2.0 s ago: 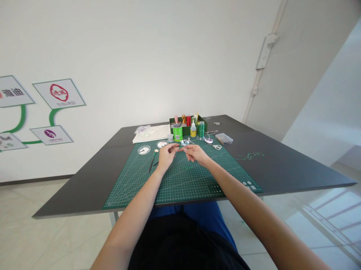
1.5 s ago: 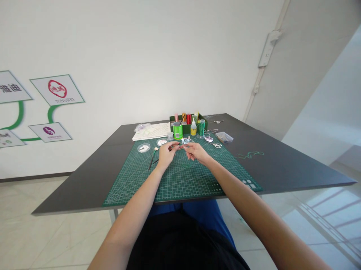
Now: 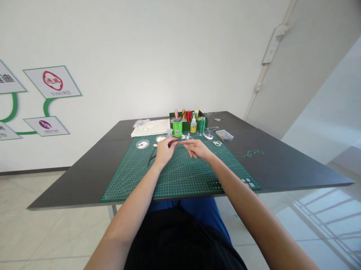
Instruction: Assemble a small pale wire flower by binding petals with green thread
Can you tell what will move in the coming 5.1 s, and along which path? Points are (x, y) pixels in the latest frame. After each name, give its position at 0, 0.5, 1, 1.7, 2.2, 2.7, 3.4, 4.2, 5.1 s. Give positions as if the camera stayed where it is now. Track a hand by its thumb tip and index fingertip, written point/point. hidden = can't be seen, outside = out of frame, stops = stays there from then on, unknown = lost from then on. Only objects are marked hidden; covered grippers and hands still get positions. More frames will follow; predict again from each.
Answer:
pale wire flower on a dark stem: (181, 139) (179, 140) (184, 147) (186, 148) (187, 145) (186, 144) (186, 144) (186, 144) (181, 141)
left hand: (176, 142)/(179, 140) (174, 143)/(177, 142) (178, 148)/(182, 148) (180, 148)/(184, 149) (181, 147)/(183, 147) (180, 147)/(183, 147) (180, 147)/(183, 147) (180, 147)/(183, 147) (175, 144)/(180, 142)
right hand: (183, 146)/(177, 145) (181, 149)/(176, 149) (183, 146)/(180, 148) (186, 137)/(181, 138) (187, 146)/(182, 145) (188, 147)/(182, 145) (188, 147)/(182, 146) (187, 148)/(183, 147) (185, 150)/(181, 152)

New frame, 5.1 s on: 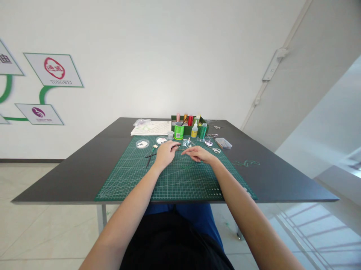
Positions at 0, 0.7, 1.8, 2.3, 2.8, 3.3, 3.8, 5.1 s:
pale wire flower on a dark stem: (183, 144) (181, 143) (187, 153) (188, 153) (187, 153) (187, 150) (185, 146) (185, 144)
thin green thread strand: (182, 151) (181, 151) (185, 149) (185, 150) (188, 148) (190, 144) (188, 144) (183, 151)
left hand: (177, 147)/(182, 145) (175, 146)/(179, 144) (181, 153)/(185, 153) (181, 152)/(187, 153) (181, 152)/(186, 153) (180, 150)/(185, 151) (178, 147)/(183, 146) (179, 147)/(183, 144)
right hand: (186, 154)/(181, 155) (187, 154)/(182, 157) (191, 149)/(184, 148) (190, 150)/(184, 151) (189, 148)/(191, 148) (195, 146)/(193, 144) (193, 149)/(189, 142) (183, 153)/(182, 146)

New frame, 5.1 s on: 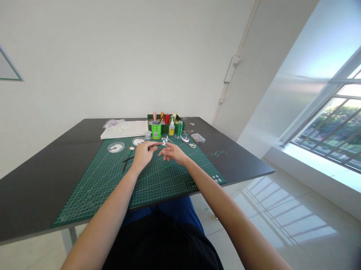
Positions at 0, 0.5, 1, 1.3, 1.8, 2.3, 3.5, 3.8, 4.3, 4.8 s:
pale wire flower on a dark stem: (162, 144) (161, 142) (160, 143) (159, 143) (162, 147) (168, 156) (167, 148) (165, 147) (159, 144) (159, 147)
left hand: (156, 147)/(161, 144) (155, 147)/(159, 144) (154, 147)/(158, 143) (153, 147)/(158, 144) (155, 151)/(159, 148) (161, 157)/(165, 157) (161, 151)/(163, 149) (158, 150)/(161, 148) (154, 148)/(157, 145) (153, 149)/(157, 148)
right hand: (161, 153)/(159, 146) (162, 151)/(159, 151) (162, 153)/(157, 151) (163, 155)/(157, 153) (168, 150)/(162, 150) (169, 144)/(164, 144) (166, 152)/(163, 152) (164, 154)/(161, 155) (164, 158)/(160, 159) (165, 161)/(160, 162)

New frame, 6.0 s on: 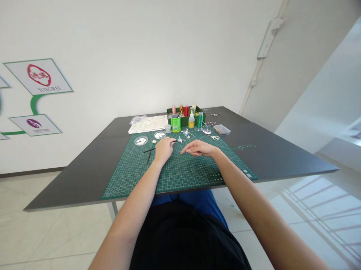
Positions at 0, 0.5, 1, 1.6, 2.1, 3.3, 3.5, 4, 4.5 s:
pale wire flower on a dark stem: (179, 140) (182, 144) (186, 147) (188, 147) stops
thin green thread strand: (179, 149) (180, 145) (183, 141) (185, 141) stops
left hand: (173, 142)/(176, 141) (175, 145)/(179, 144) (180, 147)/(184, 147) (182, 148)/(187, 148) stops
right hand: (187, 152)/(181, 154) (189, 148)/(181, 146) (189, 142)/(181, 139) (190, 141)/(183, 137) (189, 143)/(183, 140) (189, 145)/(182, 142) stops

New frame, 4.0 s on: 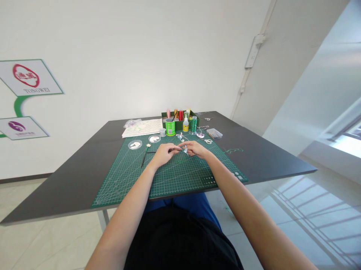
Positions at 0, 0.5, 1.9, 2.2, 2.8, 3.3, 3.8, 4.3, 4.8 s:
pale wire flower on a dark stem: (184, 151) (184, 151) (182, 145) (179, 142) (176, 138) stops
left hand: (178, 152)/(182, 151) (178, 152)/(183, 151) (175, 148)/(179, 146) (174, 146)/(177, 143) (171, 143)/(173, 140) stops
right hand: (184, 150)/(177, 148) (184, 150)/(178, 148) (184, 151)/(179, 150) (183, 150)/(178, 150) (190, 141)/(187, 138) (190, 143)/(187, 135) (179, 152)/(173, 142) (178, 150)/(175, 151) (179, 149)/(175, 150)

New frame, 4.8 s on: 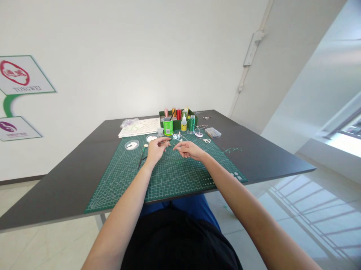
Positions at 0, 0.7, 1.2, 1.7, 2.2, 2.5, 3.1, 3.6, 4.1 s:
pale wire flower on a dark stem: (174, 138) (172, 140) (172, 141) (175, 148) (187, 151) (204, 154) (172, 150) (173, 137) (173, 138)
thin green thread strand: (173, 146) (170, 147) (171, 147) (173, 147) (183, 138) (193, 141) (186, 142) (181, 143) (179, 142)
left hand: (168, 142)/(170, 140) (166, 143)/(170, 140) (166, 144)/(170, 142) (168, 149)/(173, 148) (179, 152)/(184, 152) (194, 155)/(201, 153) (191, 141)/(194, 137) (168, 142)/(171, 140) (169, 145)/(172, 143)
right hand: (176, 149)/(173, 150) (176, 152)/(170, 151) (177, 152)/(171, 151) (179, 148)/(174, 149) (198, 125)/(193, 129) (205, 124)/(200, 130) (193, 127)/(187, 132) (186, 144)/(184, 142) (183, 143)/(180, 138)

